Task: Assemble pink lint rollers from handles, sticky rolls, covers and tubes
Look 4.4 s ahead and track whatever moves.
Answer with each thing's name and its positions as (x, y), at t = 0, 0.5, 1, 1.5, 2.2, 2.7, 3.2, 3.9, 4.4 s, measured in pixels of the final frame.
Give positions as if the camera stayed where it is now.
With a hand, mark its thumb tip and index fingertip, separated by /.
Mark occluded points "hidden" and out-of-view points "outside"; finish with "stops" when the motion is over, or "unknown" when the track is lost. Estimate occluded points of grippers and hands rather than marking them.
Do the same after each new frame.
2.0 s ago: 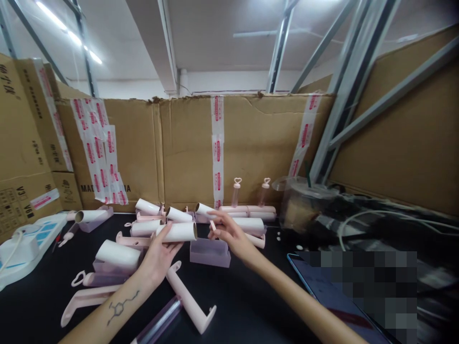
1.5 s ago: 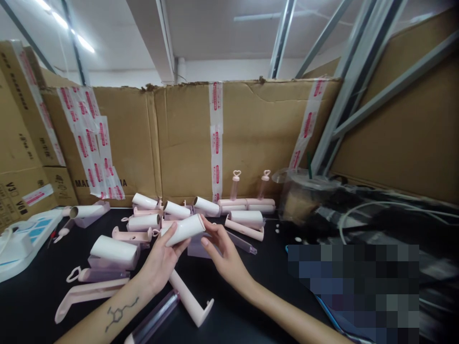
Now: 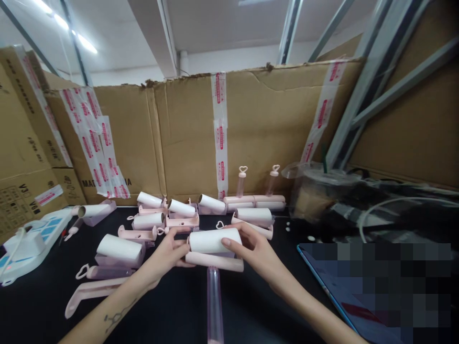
white sticky roll: (214, 241) (204, 252) (200, 253) (203, 264) (204, 263) (202, 263) (198, 249) (209, 259) (217, 270)
pink roller frame with clear handle: (214, 262) (203, 271) (199, 273) (201, 282) (207, 284) (201, 283) (198, 269) (210, 248) (217, 254)
clear purple cover: (209, 239) (209, 239) (209, 239) (209, 239) (209, 239) (209, 239) (209, 239) (216, 272) (221, 283)
round pink end cap: hidden hidden (222, 254) (225, 267) (225, 264) hidden hidden hidden hidden
left hand: (196, 242)/(193, 231) (191, 235)/(198, 239) (193, 238)/(194, 241) (199, 245)/(194, 254) (200, 246)/(205, 255) (199, 247)/(194, 256) (188, 229)/(203, 242) (204, 272)/(198, 241) (206, 283)/(205, 250)
right hand: (222, 238)/(225, 232) (212, 260)/(212, 241) (220, 241)/(218, 260) (220, 250)/(219, 264) (219, 247)/(228, 263) (218, 246)/(227, 270) (223, 267)/(201, 262) (216, 248)/(209, 246) (224, 255)/(219, 255)

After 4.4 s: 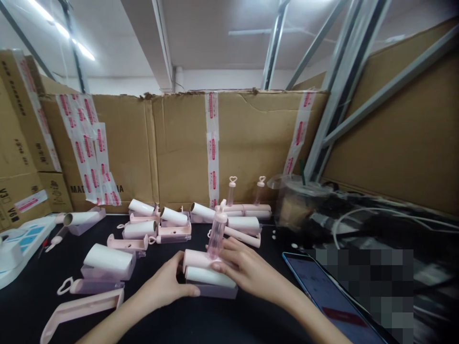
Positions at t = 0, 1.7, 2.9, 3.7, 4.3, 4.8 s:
white sticky roll: (209, 277) (206, 197) (210, 181) (204, 214) stops
pink roller frame with clear handle: (210, 261) (210, 187) (220, 175) (204, 208) stops
clear purple cover: (214, 290) (208, 201) (208, 182) hidden hidden hidden
white sticky roll: (203, 211) hidden (207, 226) stops
clear purple cover: (201, 219) hidden (207, 235) stops
clear tube handle with heart loop: hidden hidden hidden (193, 238) (207, 291) (195, 261)
right hand: (216, 262)/(211, 262) (212, 179)/(212, 176) (231, 168)/(232, 165) (198, 191)/(199, 186) (240, 234)/(240, 237) (243, 221)/(242, 225)

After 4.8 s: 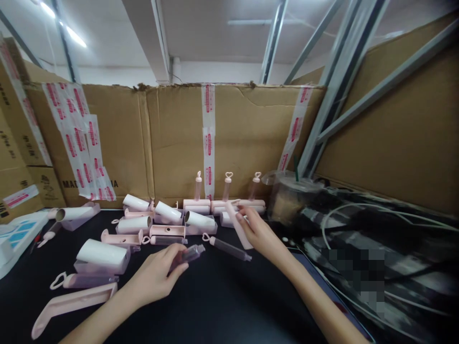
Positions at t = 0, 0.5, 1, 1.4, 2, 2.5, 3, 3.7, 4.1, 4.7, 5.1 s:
white sticky roll: (200, 221) (200, 221) (200, 221) (200, 221) (200, 221) (201, 211) (165, 256) (173, 266) (169, 274) (165, 276) (163, 286)
pink roller frame: (239, 226) (206, 256) (205, 257) (207, 260) (206, 281) (200, 281) stops
clear tube handle with heart loop: (188, 255) (188, 258) (188, 267) (194, 273) (190, 294) (186, 310) stops
round pink end cap: hidden hidden hidden hidden hidden hidden hidden hidden (184, 245) (175, 257) (173, 269)
left hand: (183, 266)/(187, 257) (187, 266)/(187, 251) (189, 272)/(189, 274) (197, 272)/(194, 284) (191, 298)/(199, 269) (191, 275)/(192, 249) (175, 240)/(170, 223) (186, 259)/(184, 242) (176, 244)/(183, 242) (178, 247)/(182, 250) (174, 245)/(182, 255)
right hand: (236, 216)/(235, 220) (207, 243)/(199, 241) (204, 259)/(195, 251) (205, 258)/(194, 242) (200, 248)/(195, 248) (196, 216)/(196, 205) (196, 216)/(197, 213) (200, 217)/(201, 213) (178, 230)/(169, 234) (171, 252)/(161, 234) (171, 254)/(160, 235)

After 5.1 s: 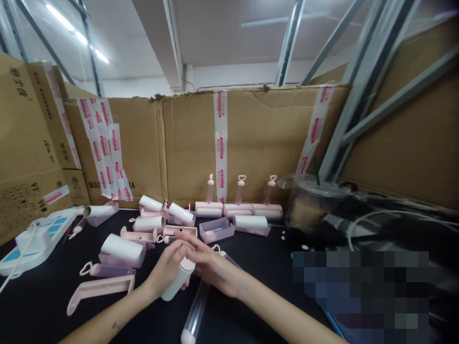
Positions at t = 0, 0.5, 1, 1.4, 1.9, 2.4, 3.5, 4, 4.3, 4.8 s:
white sticky roll: (178, 279) (178, 276) (183, 245) (182, 238) (197, 243) (199, 246) (210, 242) (203, 250) (196, 247) (196, 253)
pink roller frame: (213, 277) (213, 277) (213, 277) (213, 277) (213, 277) (213, 277) (210, 262) (200, 263) (198, 264) (197, 268)
clear tube handle with heart loop: (196, 310) (196, 310) (196, 310) (196, 310) (196, 310) (196, 310) (209, 298) (199, 296) (193, 295) (198, 296)
round pink end cap: (187, 264) (184, 253) (173, 228) hidden hidden hidden hidden hidden hidden hidden
round pink end cap: hidden hidden hidden (213, 225) (218, 245) hidden hidden hidden (214, 249) (215, 253)
left hand: (188, 242)/(195, 252) (184, 240)/(193, 245) (173, 224)/(181, 221) (173, 227)/(177, 221) (181, 236)/(180, 228) (185, 246)/(179, 235) (202, 260)/(197, 233) (188, 239)/(195, 238) (188, 238)/(191, 242) (191, 240)/(194, 252)
right hand: (186, 249)/(175, 232) (192, 229)/(185, 224) unknown

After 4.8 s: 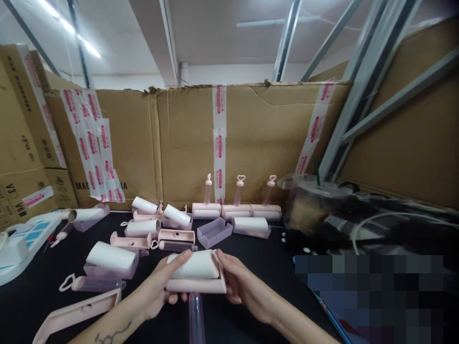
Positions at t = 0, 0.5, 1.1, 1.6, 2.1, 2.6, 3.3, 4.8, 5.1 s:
white sticky roll: (194, 266) (201, 273) (195, 265) (193, 262) (211, 235) (211, 231) (209, 236) (211, 235) (210, 225)
clear purple cover: (214, 232) (214, 232) (214, 232) (214, 232) (214, 232) (208, 243) (207, 244) (211, 239) (210, 228)
pink roller frame: (196, 285) (205, 297) (198, 284) (194, 280) (213, 226) (213, 224) (212, 225) (212, 224) (210, 216)
clear tube handle with heart loop: (196, 318) (206, 327) (197, 319) (213, 334) (223, 202) (221, 199) (219, 202) (218, 201) (213, 195)
left hand: (188, 250)/(191, 262) (193, 255)/(198, 270) (192, 255)/(187, 262) (177, 239)/(200, 259) (184, 253)/(199, 263) (186, 260)/(200, 266) (188, 260)/(201, 269) (194, 269)/(201, 273) (195, 270)/(201, 273)
right hand: (212, 252)/(213, 269) (212, 256)/(221, 273) (218, 279)/(209, 237) (216, 293)/(194, 295) (215, 211)/(216, 208) (214, 209)/(215, 206) (215, 212)/(215, 208) (209, 215)/(215, 213) (211, 205)/(213, 198)

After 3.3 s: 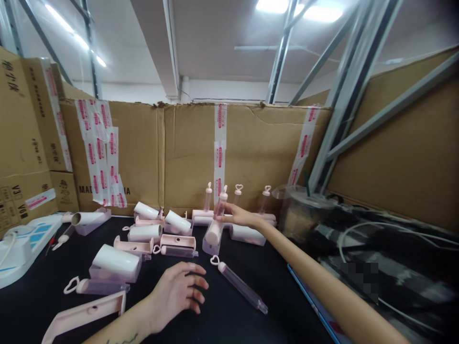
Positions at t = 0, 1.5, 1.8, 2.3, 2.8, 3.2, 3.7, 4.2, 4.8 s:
white sticky roll: (213, 239) (213, 239) (212, 230) stops
clear purple cover: (212, 247) (213, 243) (211, 234) stops
white sticky roll in clear purple cover: (248, 235) (248, 235) (248, 235) (245, 236) (212, 282) (216, 278) (224, 284) (223, 288) (221, 284)
clear tube handle with heart loop: (242, 288) (242, 288) (242, 288) (242, 288) (245, 292) (248, 296) (251, 240) (189, 248) (207, 243)
left hand: (192, 263)/(204, 271) (199, 271)/(205, 275) (199, 272)/(204, 275) (209, 291)/(207, 288) (201, 286)/(192, 257) (199, 287)/(195, 260) (206, 299)/(200, 262) (203, 309)/(191, 270) (203, 299)/(197, 272)
right hand: (216, 218)/(215, 214) (210, 221)/(215, 219) (211, 212)/(213, 205) (244, 234)/(245, 228) (209, 302)/(203, 261) (238, 283)/(239, 275) (250, 232)/(243, 234) (192, 258)/(190, 248) (207, 253)/(211, 246)

